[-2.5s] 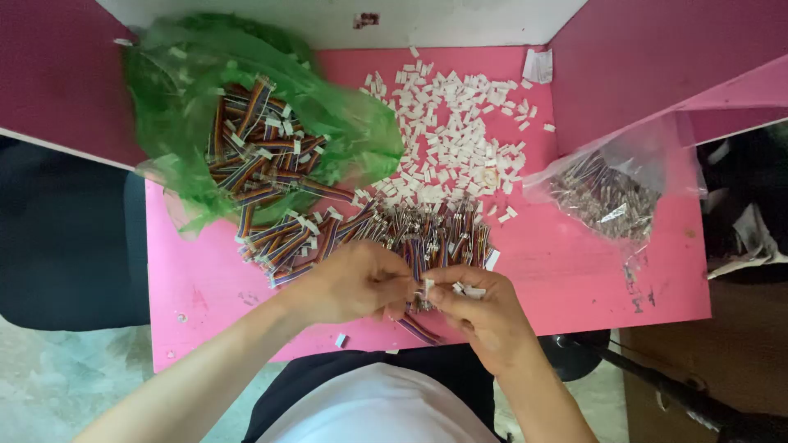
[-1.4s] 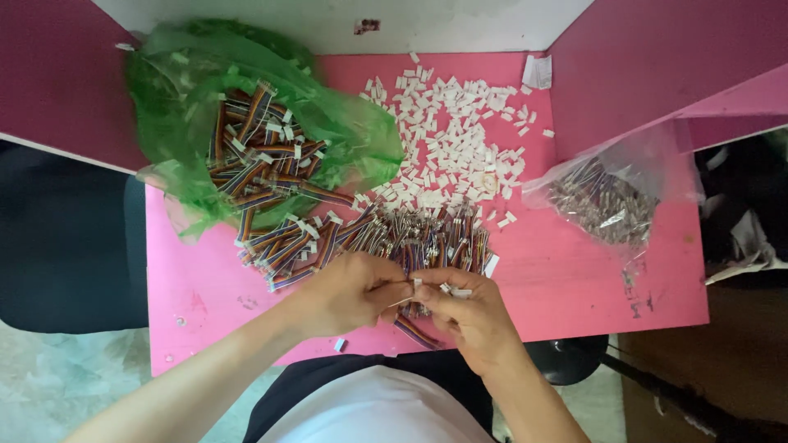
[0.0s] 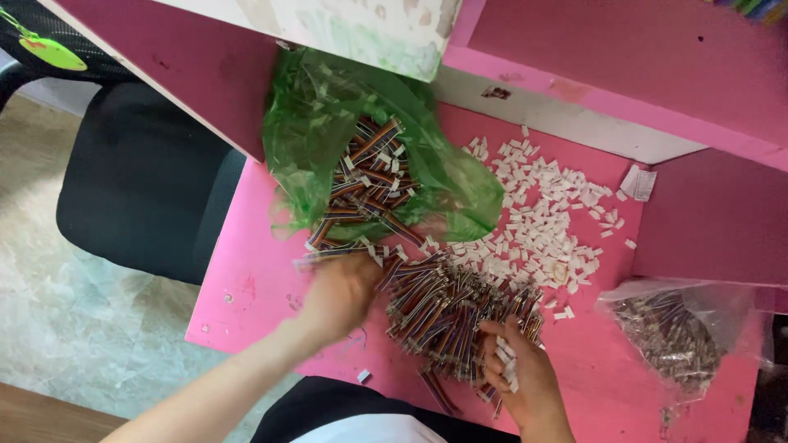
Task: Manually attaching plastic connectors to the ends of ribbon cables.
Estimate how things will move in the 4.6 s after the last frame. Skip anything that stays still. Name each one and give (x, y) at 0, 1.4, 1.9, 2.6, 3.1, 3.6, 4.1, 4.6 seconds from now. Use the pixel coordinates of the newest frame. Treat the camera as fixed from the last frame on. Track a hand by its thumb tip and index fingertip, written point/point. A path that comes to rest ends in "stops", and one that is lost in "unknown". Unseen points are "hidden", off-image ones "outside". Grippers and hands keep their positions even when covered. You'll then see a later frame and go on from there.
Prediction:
handful of white connectors: (506, 363) hidden (508, 381) (506, 383) (504, 384) hidden hidden hidden
multicolored ribbon cable: (332, 255) (364, 307) stops
multicolored ribbon cable: hidden (449, 312) (453, 371) (446, 366) (445, 370) (442, 366) stops
left hand: (370, 291)/(371, 272) (459, 314)/(475, 317) (475, 370)/(484, 376) (473, 361)/(475, 372) (470, 365)/(475, 375) stops
right hand: (516, 321)/(484, 328) (454, 356)/(444, 357) (490, 333)/(469, 331) (491, 332)/(469, 330) (488, 329)/(490, 358) (478, 340)/(470, 331) (477, 340)/(466, 336) (470, 338)/(467, 335)

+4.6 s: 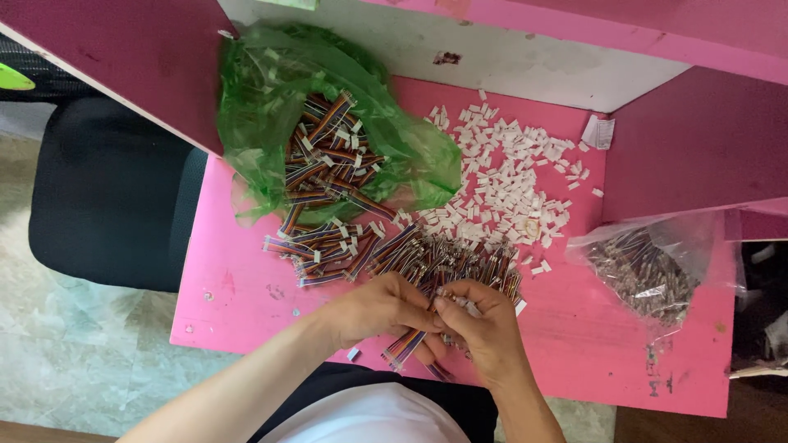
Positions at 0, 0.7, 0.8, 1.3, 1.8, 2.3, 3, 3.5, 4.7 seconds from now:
handful of white connectors: hidden (470, 333) (478, 336) (484, 345) (485, 355) (490, 361) (490, 361) (489, 361) (470, 331)
multicolored ribbon cable: (412, 333) (409, 325) (408, 326) (393, 346) (391, 358) (388, 352) (389, 348) (403, 343) (412, 323)
white plastic connector: hidden hidden (448, 294) (443, 316) (448, 335) (443, 339) (444, 335) (442, 336) (431, 326)
left hand: (436, 324)/(444, 333) (441, 303)/(448, 312) (437, 304)/(445, 312) (428, 318)/(438, 326) (433, 335)/(437, 345) (424, 336)/(429, 347) (424, 332)/(428, 344) (430, 334)/(424, 344) (410, 329)/(402, 335)
right hand: (443, 300)/(440, 298) (454, 286)/(435, 287) (463, 287)/(437, 288) (464, 304)/(448, 282) (457, 340)/(437, 302) (460, 327)/(448, 318) (461, 325)/(449, 313) (457, 329)/(448, 316) (435, 327)/(433, 313)

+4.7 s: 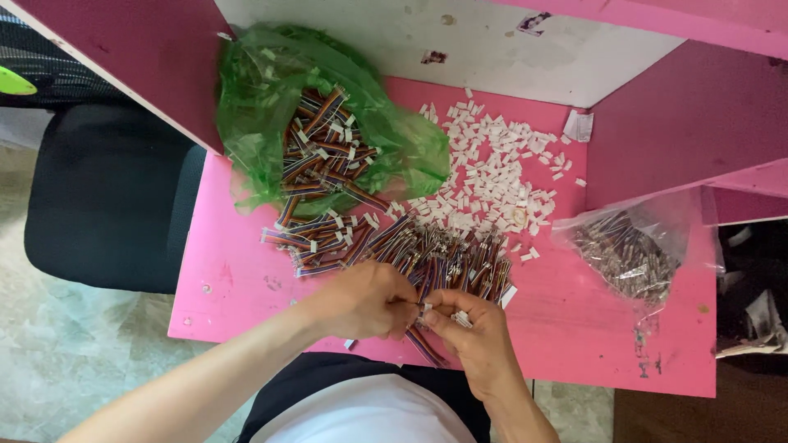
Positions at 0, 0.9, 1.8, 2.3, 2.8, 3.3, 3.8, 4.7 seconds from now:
handful of white connectors: (463, 320) (463, 337) (475, 324) (470, 324) (464, 324) (483, 330) (483, 327) (491, 342)
multicolored ribbon cable: (408, 305) (292, 245) stops
multicolored ribbon cable: hidden hidden (447, 294) (443, 293) (431, 288) (432, 334) (412, 318) (414, 317)
white plastic connector: (426, 308) (296, 218) stops
white plastic connector: hidden hidden hidden hidden hidden hidden (454, 295) (451, 312)
left hand: (405, 317)/(398, 323) (354, 335)/(351, 325) (428, 315)/(418, 309) (437, 311)/(427, 320) (432, 266)/(446, 270) (454, 315)/(461, 330) (441, 303)/(449, 311) (437, 320)/(442, 329)
right hand: (429, 317)/(427, 304) (456, 296)/(441, 312) (454, 310)/(462, 310) (449, 309)/(449, 327) (436, 317)/(431, 315) (464, 289)/(451, 289) (478, 295)/(449, 270) (467, 312)/(455, 303)

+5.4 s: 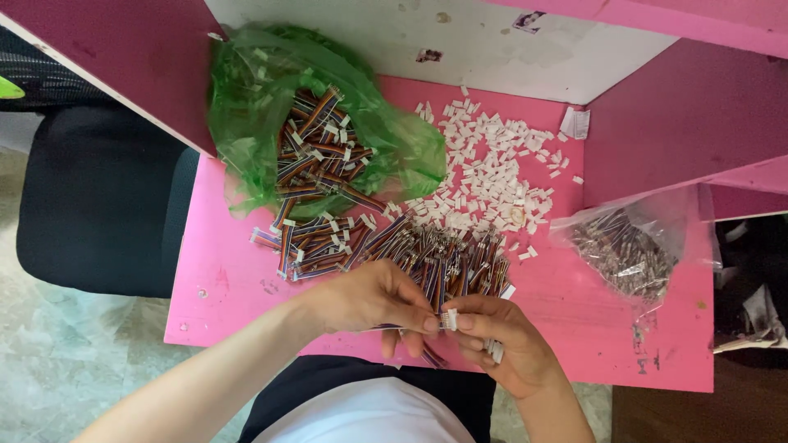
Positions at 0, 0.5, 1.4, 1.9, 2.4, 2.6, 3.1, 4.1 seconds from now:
handful of white connectors: (494, 349) (493, 349) (478, 318) (478, 333) (465, 319) (463, 319) (461, 344) (451, 320)
multicolored ribbon cable: (400, 325) (397, 323) (419, 314) (424, 307) (413, 305) (414, 303) (413, 296) (302, 233)
white plastic connector: (449, 320) (448, 318) (440, 311) (442, 305) (431, 305) (430, 303) (430, 299) hidden
left hand: (432, 326)/(429, 336) (432, 325)/(430, 335) (430, 315)/(421, 329) (422, 312)/(414, 321) (413, 314)/(410, 319) (413, 308)/(410, 312) (416, 307)/(404, 304) (416, 306)/(408, 301)
right hand: (467, 321)/(451, 310) (465, 321)/(449, 312) (448, 316)/(443, 308) (450, 312)/(445, 303) (438, 313)/(432, 306) (433, 313)/(429, 303) (434, 306)/(429, 297) (427, 320)/(428, 323)

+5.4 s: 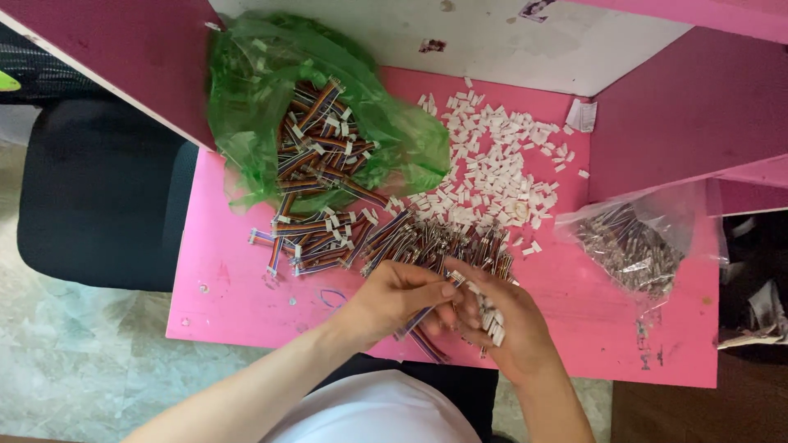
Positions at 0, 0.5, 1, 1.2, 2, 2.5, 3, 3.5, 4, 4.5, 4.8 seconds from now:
handful of white connectors: (490, 320) (484, 338) (494, 344) (495, 346) (487, 329) (485, 336) (477, 332) (480, 333) (475, 329) stops
multicolored ribbon cable: (420, 315) (414, 317) (402, 323) (401, 321) (429, 306) (432, 303) (427, 306) (431, 275) (437, 278) (437, 283) (434, 284)
white plastic connector: (457, 278) (457, 304) (454, 311) (455, 314) (451, 302) (448, 302) (444, 305) (450, 284) (449, 283) (446, 286) (444, 287)
left hand: (450, 290)/(458, 303) (443, 316)/(449, 326) (438, 323)/(438, 334) (435, 320)/(437, 330) (444, 316)/(434, 326) (431, 306)/(424, 319) (428, 309)/(421, 309) (433, 287)/(429, 282) (429, 290)/(429, 281) (426, 291)/(428, 279) (426, 296)/(427, 287)
right hand: (481, 278)/(452, 266) (469, 301)/(456, 298) (469, 310)/(451, 305) (471, 317)/(454, 307) (458, 309)/(453, 301) (458, 306)/(451, 298) (449, 312)/(445, 302) (455, 292)/(449, 284) (455, 290)/(452, 279) (453, 294)/(448, 283) (450, 295)/(444, 285)

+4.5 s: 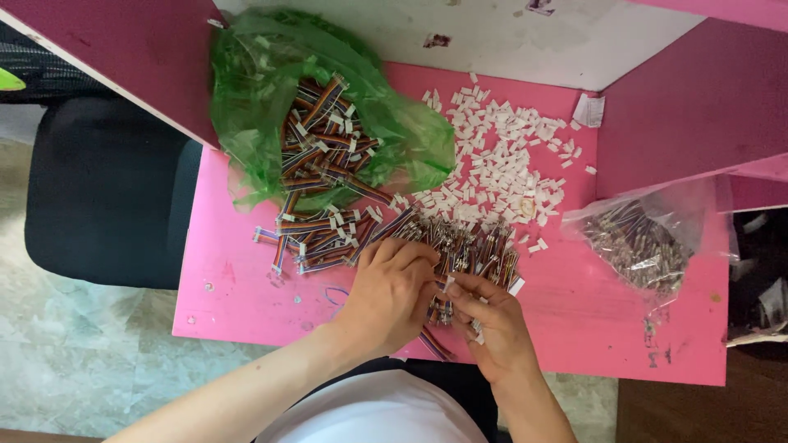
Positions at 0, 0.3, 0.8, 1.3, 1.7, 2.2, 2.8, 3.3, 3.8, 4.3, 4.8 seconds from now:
handful of white connectors: (478, 330) (474, 329) (471, 331) hidden hidden hidden (501, 330) (496, 318) (493, 332) (494, 337) (496, 338)
multicolored ribbon cable: (438, 281) (436, 282) (435, 284) (309, 245) stops
multicolored ribbon cable: hidden hidden hidden hidden (437, 285) (445, 284) (437, 304) (439, 292) (438, 294) (439, 304) (438, 306)
white plastic connector: hidden hidden hidden hidden hidden hidden hidden (460, 271) (459, 287) (463, 299) (459, 305)
left hand: (428, 288)/(429, 277) (428, 293)/(429, 284) (429, 300)/(431, 283) (397, 295)/(397, 290) (424, 298)/(416, 294) (446, 304)/(438, 311) (454, 287)/(463, 295) (451, 284)/(458, 291) (444, 295)/(450, 307) (446, 307)/(449, 316) (443, 312)/(449, 319)
right hand: (455, 291)/(450, 279) (452, 291)/(446, 281) (448, 294)/(442, 284) (436, 303)/(437, 302) (439, 308)/(435, 310) (444, 316)/(439, 316) (486, 274)/(467, 280) (485, 275)/(463, 263) (471, 297)/(451, 280) (470, 308)/(454, 285) (469, 310)/(454, 291)

